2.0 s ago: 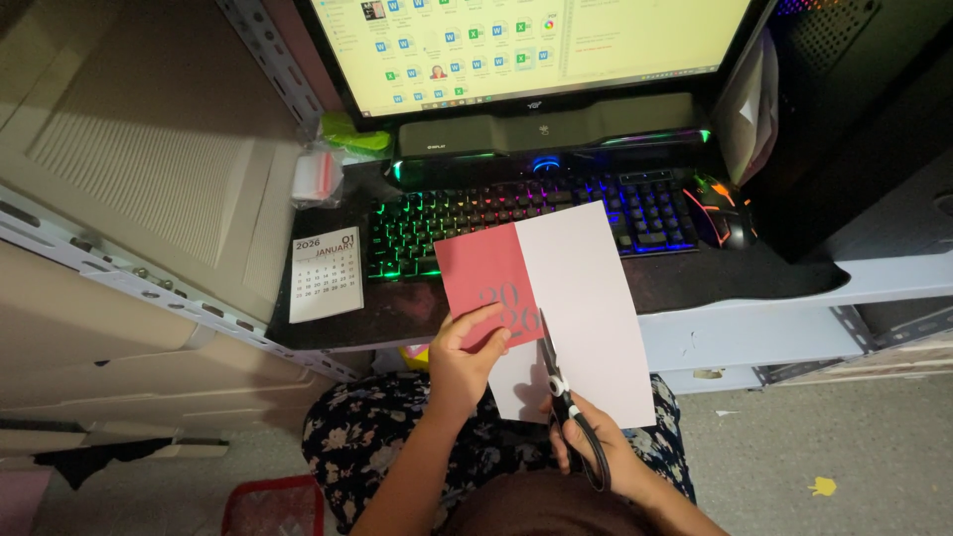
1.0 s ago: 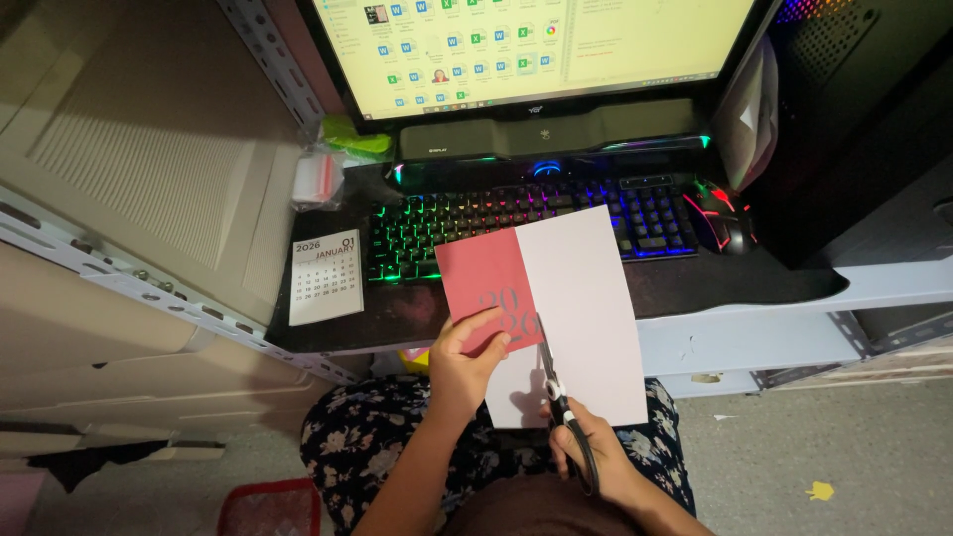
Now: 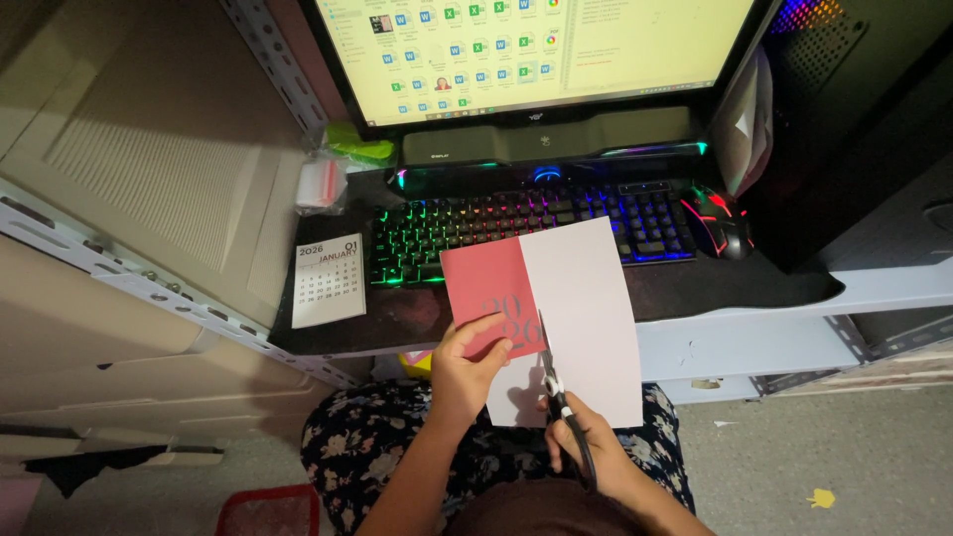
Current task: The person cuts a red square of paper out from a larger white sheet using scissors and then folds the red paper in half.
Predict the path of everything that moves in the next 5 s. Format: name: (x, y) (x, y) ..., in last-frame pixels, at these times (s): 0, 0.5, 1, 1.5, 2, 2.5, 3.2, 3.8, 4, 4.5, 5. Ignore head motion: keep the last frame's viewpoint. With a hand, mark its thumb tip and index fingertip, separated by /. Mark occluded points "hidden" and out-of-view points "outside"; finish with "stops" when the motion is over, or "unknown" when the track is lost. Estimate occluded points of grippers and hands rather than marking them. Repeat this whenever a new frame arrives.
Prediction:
red paper printed 2026: (493, 299) (492, 298) (495, 300) (488, 299) (488, 297) (482, 325) (475, 326) (479, 328) (479, 328) (478, 328) (435, 308)
large white sheet: (581, 320) (580, 320) (583, 317) (576, 311) (578, 311) (591, 321) (579, 316) (584, 317) (584, 317) (579, 309) (529, 294)
black and white scissors: (554, 392) (554, 391) (555, 390) (564, 403) (576, 413) (563, 404) (555, 402) (556, 400) (555, 400) (554, 401) (571, 435)
left hand: (506, 340)/(502, 318) (506, 339)/(503, 316) (507, 341)/(504, 318) (504, 341)/(500, 316) (505, 339)/(500, 316) (502, 375)/(497, 345) (496, 381)/(489, 347) (500, 383)/(494, 349) (501, 384)/(494, 349) (498, 382)/(492, 350) (465, 363)/(452, 332)
right hand: (554, 422)/(536, 408) (551, 421)/(538, 409) (548, 419)/(538, 408) (559, 437)/(546, 419) (578, 450)/(560, 432) (560, 449)/(538, 416) (548, 445)/(531, 413) (545, 443)/(532, 419) (544, 439)/(531, 413) (544, 439)/(528, 409) (555, 482)/(550, 437)

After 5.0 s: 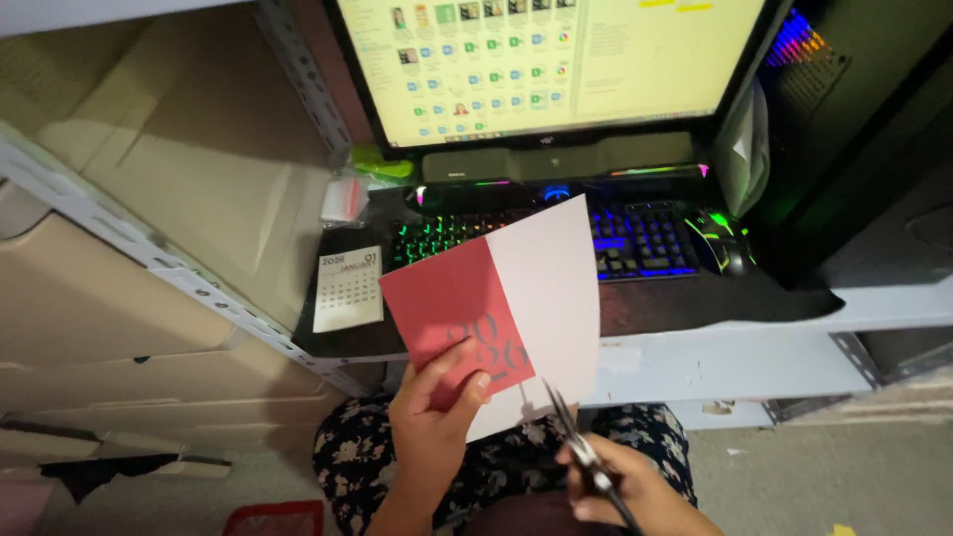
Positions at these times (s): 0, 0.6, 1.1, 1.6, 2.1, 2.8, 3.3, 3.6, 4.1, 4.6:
red paper printed 2026: (454, 325) (514, 363) (494, 385) (494, 387) (488, 392) (487, 401) (487, 401) (484, 400) (486, 405) (491, 411)
large white sheet: (545, 313) (603, 302) (565, 316) (577, 316) (581, 333) (575, 340) stops
black and white scissors: (585, 454) (617, 353) (586, 381) (610, 404) (577, 438) (570, 442) (569, 445) (567, 450) (566, 457) (568, 460)
left hand: (482, 378)/(471, 348) (532, 404)/(524, 378) (510, 351)/(500, 322) (506, 351)/(503, 349) (509, 360)/(480, 339) (506, 363)/(475, 316) (507, 361)/(482, 321) (507, 360)/(483, 326) (513, 365)/(498, 341) (516, 368)/(504, 346)
right hand: (569, 501)/(564, 457) (562, 386)/(585, 349) (542, 403)/(562, 371) (582, 464)/(577, 421) (565, 483)/(552, 416) (546, 467)/(533, 422) (544, 464)/(534, 436) (538, 462)/(530, 439) (534, 462)/(526, 425) (532, 453)/(524, 412)

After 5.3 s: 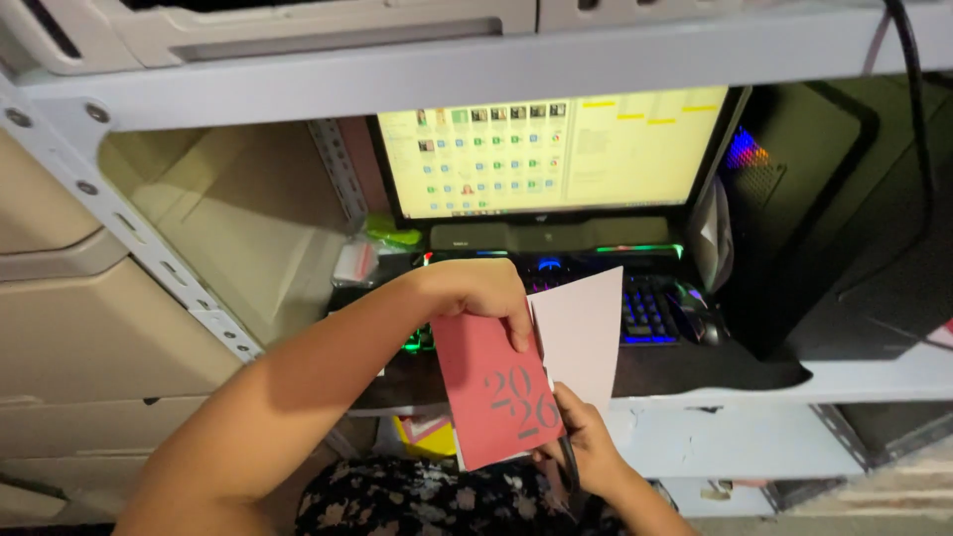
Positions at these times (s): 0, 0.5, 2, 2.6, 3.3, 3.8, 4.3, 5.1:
red paper printed 2026: (496, 381) (498, 367) (497, 458) (574, 481) (657, 483) (596, 492) (570, 478) (506, 484)
large white sheet: (578, 339) (584, 347) (567, 390) (630, 371) (884, 401) (880, 348) (873, 360) (873, 360)
black and white scissors: (563, 435) (556, 421) (658, 394) outside outside (939, 466) outside outside
left hand: (523, 350)/(517, 342) (522, 336)/(520, 328) (503, 430)/(491, 421) (560, 450)/(546, 453) (644, 455)/(641, 452) (575, 466)/(572, 462) (548, 457)/(543, 445) (491, 482)/(483, 472)
right hand: (529, 430)/(524, 399) (525, 404)/(520, 376) (584, 400)/(608, 364) (712, 495)/(760, 461) (938, 500)/outside (917, 454)/(941, 427) (794, 521)/(807, 500) (646, 493)/(625, 448)

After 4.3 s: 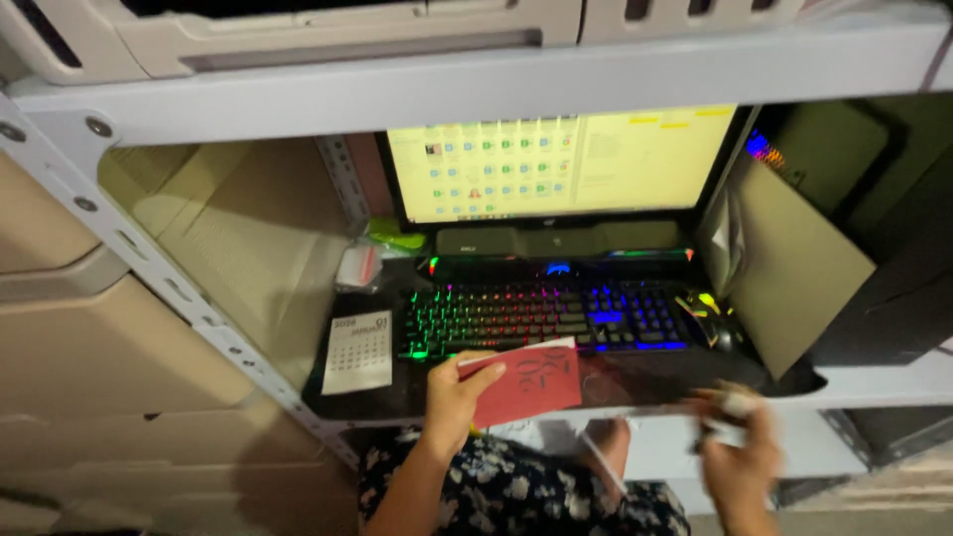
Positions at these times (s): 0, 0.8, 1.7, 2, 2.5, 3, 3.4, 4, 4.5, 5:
red paper printed 2026: (521, 384) (464, 384) (485, 390) (478, 396) (491, 389) (496, 385) (506, 386) (501, 386) (505, 423) (523, 451)
black and white scissors: (730, 405) (535, 400) (563, 376) stops
left hand: (503, 367)/(499, 359) (450, 383)/(444, 374) (468, 389)/(459, 369) (459, 396)/(444, 369) (468, 389)/(450, 347) (452, 388)/(439, 358) (455, 398)/(447, 363) (436, 386)/(436, 366) (446, 408)/(456, 396) (468, 419)/(476, 400)
right hand: (710, 414)/(720, 394) (586, 395)/(570, 358) (525, 386)/(518, 375) (519, 395)/(511, 382) (532, 396)/(535, 382) (563, 392)/(549, 378) (572, 394)/(558, 375) (558, 407)/(559, 373) (541, 418)/(531, 397) (547, 409)/(545, 382)

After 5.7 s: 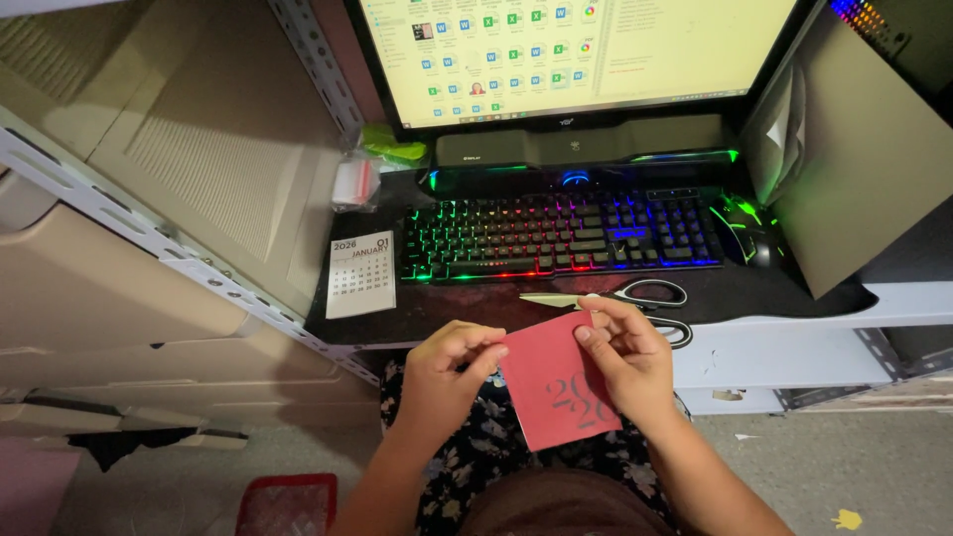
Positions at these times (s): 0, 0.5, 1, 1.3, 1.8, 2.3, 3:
red paper printed 2026: (558, 380) (541, 366) (540, 346) (534, 367) (542, 368) stops
left hand: (500, 349)/(505, 338) (513, 346)/(485, 282) (523, 361)/(522, 347) (510, 338)/(497, 288) (501, 326)/(503, 309) (496, 329)/(501, 310) (504, 330)/(507, 313)
right hand: (581, 332)/(583, 302) (582, 318)/(580, 310) (592, 306)/(592, 299) (572, 318)/(572, 309) (579, 324)/(580, 301) stops

